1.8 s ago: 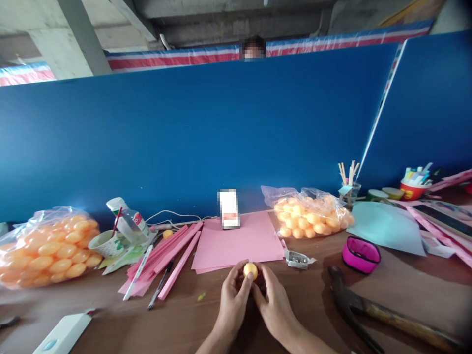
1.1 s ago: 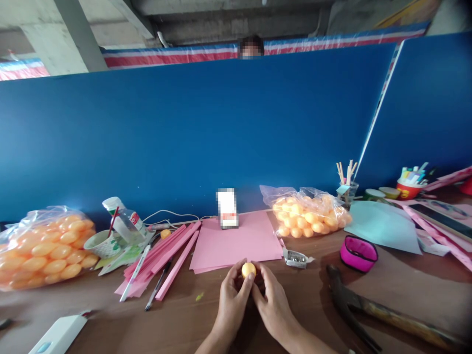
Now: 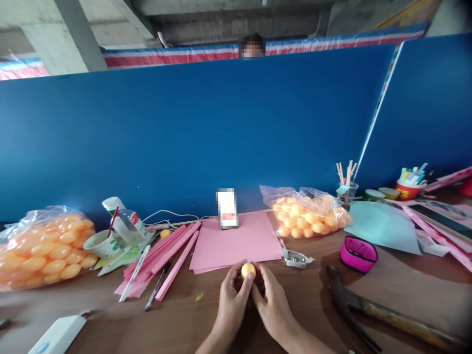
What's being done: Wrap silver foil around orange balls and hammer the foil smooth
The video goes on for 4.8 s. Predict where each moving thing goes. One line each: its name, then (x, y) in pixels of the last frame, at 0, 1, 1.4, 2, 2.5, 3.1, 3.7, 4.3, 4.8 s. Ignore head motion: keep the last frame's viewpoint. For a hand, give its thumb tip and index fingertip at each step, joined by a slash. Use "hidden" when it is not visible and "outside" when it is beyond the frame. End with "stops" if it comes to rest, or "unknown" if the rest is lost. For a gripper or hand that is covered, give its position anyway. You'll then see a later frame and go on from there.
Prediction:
right hand: (254, 281)/(252, 266) (253, 281)/(252, 266) (254, 281)/(252, 266) (256, 280)/(255, 264) (305, 252)/(303, 257) (298, 256)/(297, 260) (300, 253)/(300, 260) (301, 253)/(298, 255) (293, 254)/(294, 258)

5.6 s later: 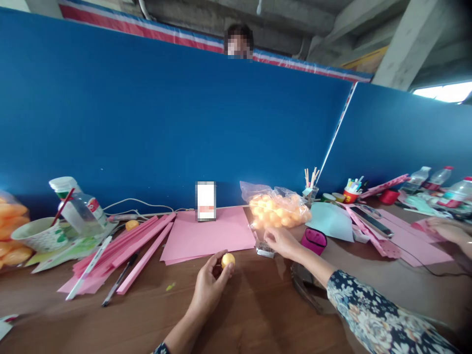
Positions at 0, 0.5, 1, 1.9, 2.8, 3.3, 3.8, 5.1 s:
right hand: (269, 239)/(268, 242) (263, 240)/(261, 244) (239, 259)/(239, 266) (246, 258)/(246, 260) (244, 261)/(242, 264) (242, 263)/(241, 266) stops

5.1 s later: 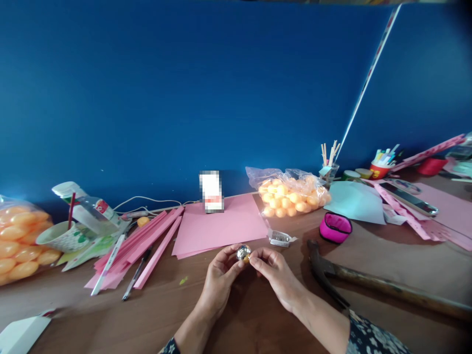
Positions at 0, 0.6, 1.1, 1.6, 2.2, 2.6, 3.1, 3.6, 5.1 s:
right hand: (252, 256)/(252, 262) (252, 257)/(252, 264) (252, 257)/(254, 263) (251, 257)/(245, 248) (251, 257)/(246, 248) (252, 259)/(247, 250) (252, 254)/(247, 249) (248, 260)/(246, 255) (249, 263)/(244, 253)

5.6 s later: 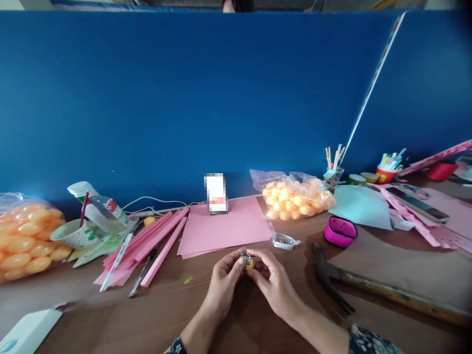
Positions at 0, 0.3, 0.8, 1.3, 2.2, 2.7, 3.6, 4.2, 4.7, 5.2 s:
left hand: (243, 259)/(246, 249) (247, 261)/(248, 251) (247, 261)/(248, 250) (247, 263)/(248, 252) (251, 267)/(251, 254) (254, 268)/(251, 250) (246, 262)/(247, 248) (255, 270)/(255, 254) (247, 262)/(247, 253) (253, 265)/(248, 254)
right hand: (251, 269)/(248, 251) (250, 270)/(248, 254) (251, 267)/(247, 250) (255, 261)/(248, 255) (255, 261)/(251, 256) (258, 258)/(253, 254) (255, 260)/(248, 256) (258, 259)/(255, 274) (262, 255)/(254, 251) (295, 241)/(289, 236)

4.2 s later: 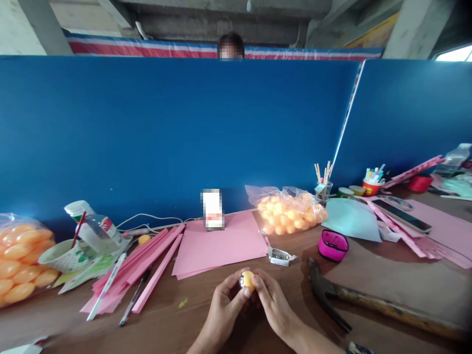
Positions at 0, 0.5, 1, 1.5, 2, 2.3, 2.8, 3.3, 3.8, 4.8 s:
orange ball partly covered in silver: (248, 281) (240, 275) (241, 279) stops
left hand: (252, 288)/(251, 271) (244, 280)/(244, 271) (250, 284)/(245, 272) stops
right hand: (255, 277)/(252, 293) (258, 273)/(250, 268) (290, 257)/(283, 251) (286, 254)/(286, 260) (285, 256)/(283, 259) (282, 256)/(280, 260) (282, 256)/(277, 261) (282, 254)/(281, 259) (282, 255)/(282, 261) (280, 251)/(278, 255)

